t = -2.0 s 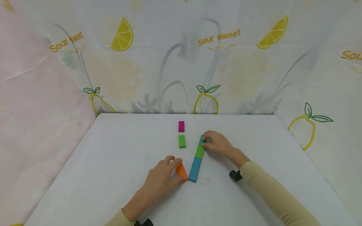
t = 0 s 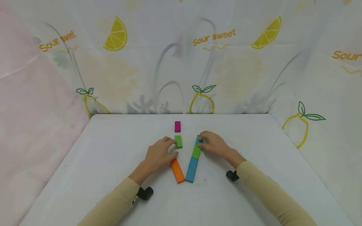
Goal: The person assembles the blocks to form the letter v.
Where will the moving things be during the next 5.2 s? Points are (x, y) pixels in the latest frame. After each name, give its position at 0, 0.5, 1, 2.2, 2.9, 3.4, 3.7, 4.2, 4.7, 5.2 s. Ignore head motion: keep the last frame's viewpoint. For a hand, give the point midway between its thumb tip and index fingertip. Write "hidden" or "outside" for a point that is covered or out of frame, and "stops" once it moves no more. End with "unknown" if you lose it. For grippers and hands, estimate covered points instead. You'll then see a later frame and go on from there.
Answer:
green block: (179, 142) (179, 142) (179, 142) (179, 142) (178, 143) (175, 146) (173, 148) (171, 150) stops
left hand: (173, 149) (176, 145) (177, 143) (177, 145) (176, 146) (173, 148) (171, 150) (169, 153) stops

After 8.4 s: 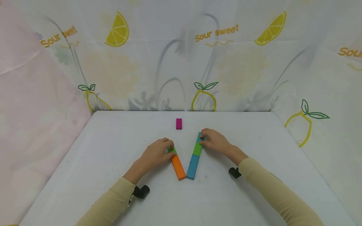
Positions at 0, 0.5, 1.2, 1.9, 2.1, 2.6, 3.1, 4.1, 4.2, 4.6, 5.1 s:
left hand: (170, 153) (168, 146) (167, 138) (170, 130) (172, 128) (175, 126) stops

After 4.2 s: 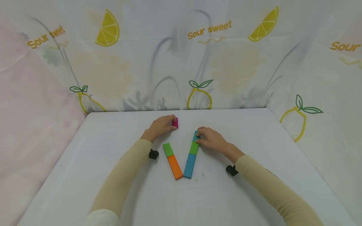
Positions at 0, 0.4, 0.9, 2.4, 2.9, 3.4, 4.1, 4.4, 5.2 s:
magenta block: (175, 123) (176, 123) (175, 123) (167, 126) (166, 129) (165, 130) (164, 133) (163, 135) (164, 136)
left hand: (172, 126) (173, 126) (172, 126) (165, 130) (164, 132) (162, 134) (160, 137) (160, 138) (160, 141)

